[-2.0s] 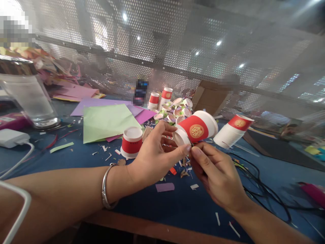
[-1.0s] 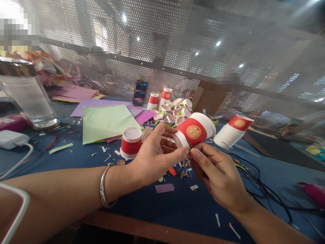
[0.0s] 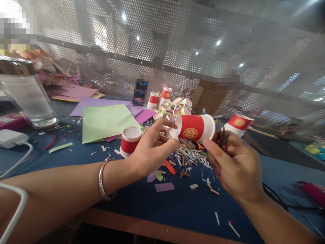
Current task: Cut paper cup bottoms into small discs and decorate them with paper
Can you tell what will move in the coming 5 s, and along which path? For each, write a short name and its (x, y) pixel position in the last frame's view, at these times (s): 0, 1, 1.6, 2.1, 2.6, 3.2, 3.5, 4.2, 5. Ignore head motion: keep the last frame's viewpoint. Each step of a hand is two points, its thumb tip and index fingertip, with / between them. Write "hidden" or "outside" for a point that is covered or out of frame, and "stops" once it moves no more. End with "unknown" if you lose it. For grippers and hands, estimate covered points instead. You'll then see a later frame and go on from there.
red and white paper cup: (194, 128) (253, 111) (245, 118) (241, 121) stops
red and white paper cup: (131, 142) (131, 142) (131, 142) (131, 142) (131, 142) (131, 142) (131, 142) (169, 127) (165, 122)
white cup bottom disc: (172, 129) (182, 145) (183, 145) (183, 144) (177, 144) (106, 140) (102, 146) stops
small dark thread snips: (222, 139) (254, 136) hidden hidden (194, 131) (191, 137) (190, 137) (192, 130) (191, 133)
left hand: (180, 143)/(177, 131) (187, 156)/(190, 142) (189, 154)/(186, 138) (182, 145)/(186, 134) (173, 135)/(185, 132) (119, 133)/(121, 134) (117, 145)/(122, 131) (166, 138)/(160, 118) (163, 126)/(154, 120)
right hand: (204, 141)/(206, 141) (254, 115)/(251, 120) (251, 120)/(246, 120) (208, 125)/(210, 129) (193, 127)/(193, 132) (180, 137)/(183, 141) (178, 139)/(181, 142) (186, 132)/(186, 140) (192, 130)/(185, 133)

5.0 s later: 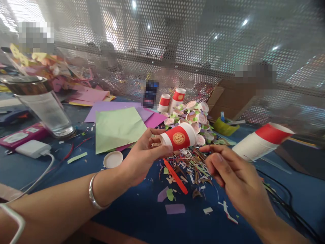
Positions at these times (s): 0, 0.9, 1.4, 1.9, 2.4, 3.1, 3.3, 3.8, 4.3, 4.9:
red and white paper cup: (178, 138) (185, 138) (188, 141) (186, 140) (184, 141) (188, 142) (186, 141) (187, 142) (188, 146) (191, 148)
small dark thread snips: (208, 155) (189, 163) (193, 169) (192, 168) (190, 170) (194, 168) (197, 172) (194, 168) (191, 167) (194, 170)
left hand: (176, 147)/(166, 135) (184, 153)/(169, 142) (188, 161)/(170, 145) (185, 157)/(170, 142) (180, 159)/(170, 145) (186, 162)/(172, 145) (187, 161)/(171, 145) (186, 152)/(172, 144) (186, 154)/(174, 150) (185, 164)/(181, 155)
right hand: (210, 154)/(200, 152) (191, 163)/(187, 173) (193, 163)/(188, 177) (193, 163)/(189, 179) (189, 164)/(189, 181) (192, 161)/(191, 179) (194, 158)/(191, 178) (192, 158)/(188, 172) (190, 158)/(192, 176) (194, 162)/(194, 180)

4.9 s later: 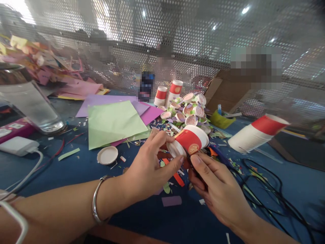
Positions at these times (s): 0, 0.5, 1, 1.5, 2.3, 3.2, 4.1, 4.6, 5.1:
red and white paper cup: (188, 141) (189, 138) (188, 137) (190, 138) (192, 137) (193, 139) (194, 142) (195, 139) (190, 130)
left hand: (182, 158)/(178, 149) (184, 143)/(172, 140) (185, 145)/(174, 139) (186, 151)/(175, 143) (188, 145)/(174, 138) (187, 157)/(176, 138) (186, 163)/(181, 145) (189, 161)/(177, 140) (183, 147)/(171, 128)
right hand: (191, 155)/(190, 173) (192, 150)/(189, 167) (191, 151)/(188, 169) (191, 156)/(191, 171) (193, 153)/(191, 171) (193, 156)/(194, 174) (194, 164)/(194, 181) (192, 159)/(191, 176) (191, 159)/(189, 173)

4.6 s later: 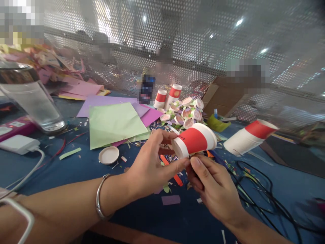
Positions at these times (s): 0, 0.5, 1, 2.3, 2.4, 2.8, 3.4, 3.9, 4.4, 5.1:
red and white paper cup: (194, 140) (190, 132) (193, 138) (193, 139) (193, 139) (193, 139) (197, 141) (189, 135) (195, 139) (192, 140)
left hand: (189, 160)/(178, 141) (183, 147)/(172, 129) (183, 155)/(176, 136) (185, 150)/(170, 145) (185, 150)/(170, 145) (187, 155)/(172, 146) (184, 166)/(184, 148) (181, 154)/(172, 139) (190, 155)/(174, 140) (189, 157)/(174, 144)
right hand: (191, 158)/(190, 175) (191, 158)/(188, 172) (190, 157)/(189, 171) (191, 159)/(192, 178) (191, 158)/(192, 177) (191, 159)/(191, 178) (192, 160)/(195, 181) (189, 159)/(190, 174) (193, 161)/(191, 176) (193, 161)/(195, 179)

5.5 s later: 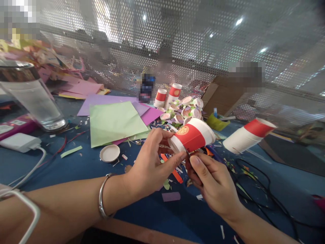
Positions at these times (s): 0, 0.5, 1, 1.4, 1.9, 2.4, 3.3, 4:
red and white paper cup: (191, 137) (194, 138) (194, 138) (193, 138) (189, 138) (196, 139) (209, 143) (189, 146)
white cup bottom disc: hidden hidden hidden hidden hidden (176, 147) (181, 155) (179, 155)
left hand: (186, 154)/(175, 141) (187, 154)/(176, 140) (185, 156)/(176, 141) (184, 156)/(175, 142) (183, 153)/(175, 135) (183, 156)/(176, 136) (194, 166)/(178, 148) (191, 162)/(174, 147)

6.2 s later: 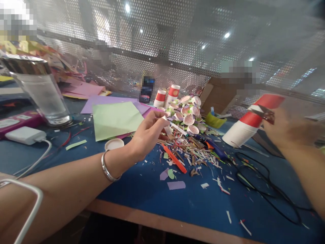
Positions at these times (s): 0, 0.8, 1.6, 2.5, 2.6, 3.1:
red and white paper cup: (266, 107) (262, 111) (256, 121) stops
white cup bottom disc: (167, 127) (167, 128) (171, 131) (184, 140) (184, 142) (191, 148)
small dark thread snips: (265, 114) (265, 117) (234, 138) (200, 139) stops
left hand: (168, 122)/(167, 118) (169, 123)/(168, 120) (170, 127)/(174, 123) (189, 148)/(187, 136) (189, 149)/(187, 137) (192, 158)/(194, 141)
right hand: (262, 112)/(271, 115) (262, 117)/(268, 117) (229, 140)/(232, 140) (200, 139)/(197, 140) (201, 139)/(198, 141) (200, 145)/(200, 148)

